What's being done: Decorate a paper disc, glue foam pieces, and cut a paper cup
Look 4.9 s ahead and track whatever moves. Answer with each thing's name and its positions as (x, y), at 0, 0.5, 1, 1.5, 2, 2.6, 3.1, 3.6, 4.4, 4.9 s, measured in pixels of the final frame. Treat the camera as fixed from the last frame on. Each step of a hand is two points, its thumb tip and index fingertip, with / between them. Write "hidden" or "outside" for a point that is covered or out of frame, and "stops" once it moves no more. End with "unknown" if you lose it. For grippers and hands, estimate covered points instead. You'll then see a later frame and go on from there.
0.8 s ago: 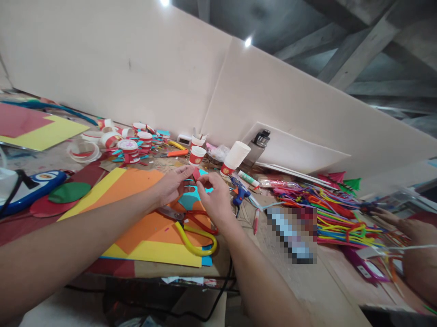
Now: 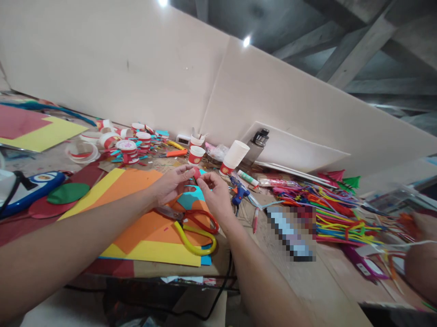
red paper disc: (197, 173) (194, 173) (190, 169) (189, 170) (189, 169) (187, 166) (188, 163) (188, 165) (188, 164) (191, 171)
blue hot glue gun: (239, 190) (239, 190) (236, 185) (239, 172) (218, 175) (216, 176) (217, 176) (216, 177) (235, 177) (242, 184)
left hand: (195, 171)/(199, 170) (194, 175)/(197, 169) (191, 169)/(192, 166) (187, 167)/(189, 164) (186, 164)/(187, 164) (189, 166)/(187, 163) (187, 161)/(185, 160) (189, 164)/(187, 163) (182, 159)/(185, 162) (188, 166)/(191, 167)
right hand: (199, 179)/(199, 184) (203, 176)/(202, 179) (233, 193)/(240, 190) (234, 184)/(235, 178) (216, 190)/(215, 180) (213, 190)/(212, 174) (213, 190)/(216, 170) (212, 190)/(215, 169) (230, 186)/(229, 183) (241, 188)/(240, 190)

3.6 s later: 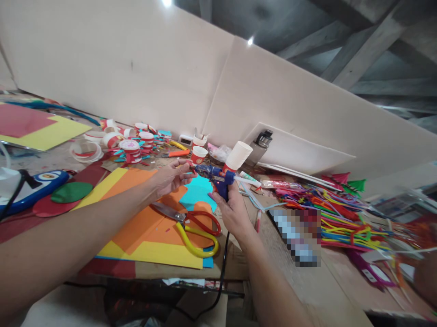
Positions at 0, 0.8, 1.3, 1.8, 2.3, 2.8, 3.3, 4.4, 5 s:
red paper disc: (190, 165) (191, 164) (194, 171) (197, 176) (201, 182) (203, 189) (203, 197) (199, 190) (196, 191)
blue hot glue gun: (219, 178) (238, 178) (244, 185) (241, 186) (244, 191) (244, 191) (244, 191) (235, 179) (235, 182)
left hand: (191, 165)/(190, 163) (185, 159)/(188, 162) (190, 167)/(193, 168) (194, 171)/(197, 171) (202, 180)/(202, 177) (209, 194)/(205, 191) (208, 199)/(200, 199) (205, 191)/(200, 191) (204, 191)/(198, 190)
right hand: (215, 191)/(217, 170) (233, 188)/(232, 184) (243, 189)/(242, 192) (242, 187)/(247, 189) (199, 192)/(202, 182) (209, 190)/(206, 192) (212, 187)/(208, 186) (235, 188)/(229, 182) (238, 184)/(234, 179)

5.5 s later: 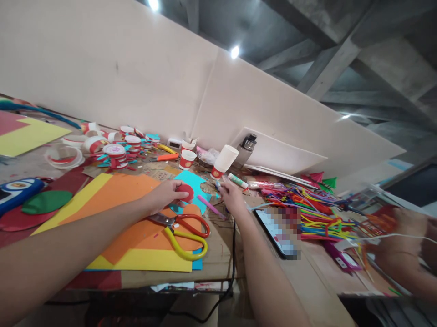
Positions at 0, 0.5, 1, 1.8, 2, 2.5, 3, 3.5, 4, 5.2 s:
red paper disc: (185, 193) (185, 192) (190, 194) (193, 191) (194, 195) (181, 177) (189, 183) (194, 190) (191, 195) (190, 189)
blue hot glue gun: (221, 186) (220, 190) (229, 198) stops
left hand: (192, 195)/(189, 193) (193, 190)/(189, 191) (198, 200)/(192, 193) (194, 185)/(194, 191) (197, 189)/(197, 193) (184, 174)/(184, 173) (188, 185)/(192, 175) (195, 191)/(192, 195) (195, 194)/(191, 197) (197, 202)/(195, 190)
right hand: (221, 187)/(217, 186) (215, 193)/(216, 195) (192, 194)/(194, 201) (196, 191)/(197, 196) (195, 192)/(196, 199) (215, 183)/(212, 188) (195, 196)/(198, 183) (198, 191)/(200, 193) (197, 191)/(198, 198) (188, 202)/(187, 188)

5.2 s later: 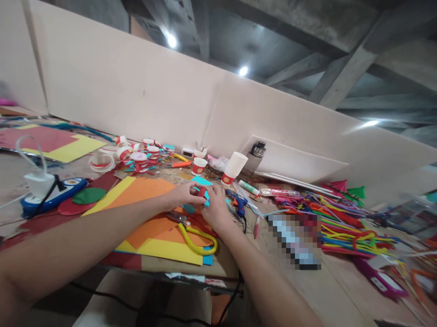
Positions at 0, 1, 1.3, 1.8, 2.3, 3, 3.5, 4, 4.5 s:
red paper disc: (201, 192) (172, 179) (166, 176) stops
stack of paper cups: (234, 168) (234, 168) (234, 168) (234, 168) (234, 167) (227, 160) (212, 155) (247, 156) (242, 169)
left hand: (207, 202)/(206, 192) (185, 174)/(184, 173) (203, 181)/(200, 190) (202, 187)/(199, 193) (200, 187)/(197, 193) (203, 188)/(201, 173) (201, 190)/(199, 173) (198, 187)/(194, 170) (200, 187)/(195, 172)
right hand: (199, 203)/(199, 190) (213, 191)/(209, 188) (221, 185)/(211, 183) (219, 186)/(219, 180) (229, 171)/(246, 162) (220, 165)/(229, 157) (202, 164)/(210, 151) (239, 160)/(250, 154) (234, 172)/(244, 168)

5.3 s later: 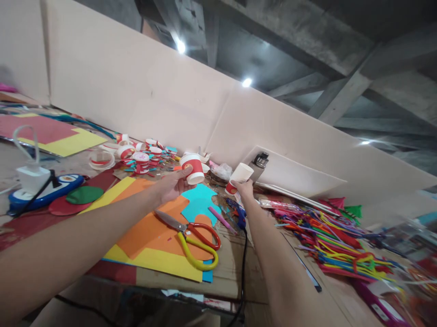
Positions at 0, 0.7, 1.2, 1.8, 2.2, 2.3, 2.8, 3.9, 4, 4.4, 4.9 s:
red and white paper cup: (193, 169) (197, 177) (200, 176) (203, 182) (202, 184) (201, 183) (180, 158) (184, 165) (184, 164) (186, 166) (190, 173)
left hand: (194, 167)/(197, 170) (196, 171)/(199, 176) (198, 175)/(203, 172) (203, 184)/(207, 177) (202, 188)/(203, 170) (201, 186)/(204, 173) (174, 148)/(186, 155) (185, 165)/(181, 162) (183, 162)/(180, 161) (183, 161)/(184, 166) (188, 168)/(189, 173)
right hand: (232, 181)/(243, 177) (193, 191)/(207, 173) (208, 193)/(214, 175) (207, 193)/(213, 179) (217, 187)/(212, 182) (213, 189)/(210, 185) (218, 190)/(212, 198) (214, 194)/(210, 193) (220, 194)/(217, 194) (218, 222)/(218, 222) (226, 202)/(225, 206)

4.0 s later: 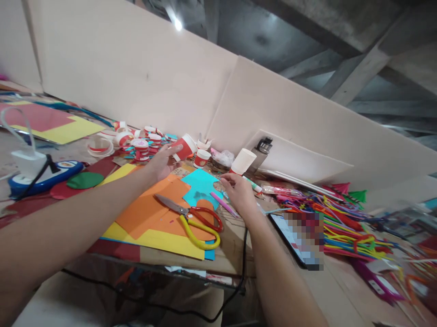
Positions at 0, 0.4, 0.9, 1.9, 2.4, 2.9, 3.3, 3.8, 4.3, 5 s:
red and white paper cup: (184, 148) (187, 151) (191, 159) (188, 156) (181, 147) (191, 147) (194, 149) (193, 144) (194, 144) (199, 146)
scissors with red and yellow handles: (192, 217) (192, 217) (192, 217) (192, 217) (203, 182) (212, 181) (216, 184) (214, 185) stops
left hand: (183, 146)/(180, 146) (183, 146)/(185, 151) (189, 153)/(190, 158) (187, 153)/(184, 153) (179, 145)/(174, 145) (186, 150)/(182, 153) (191, 155)/(188, 150) (188, 149)/(186, 142) (190, 151)/(186, 143) (195, 156)/(191, 141)
right hand: (222, 179)/(219, 179) (220, 206)/(220, 206) (228, 187)/(228, 191) (197, 227)/(196, 213) (210, 200)/(203, 178) (208, 191)/(206, 181) (209, 189)/(207, 184) unknown

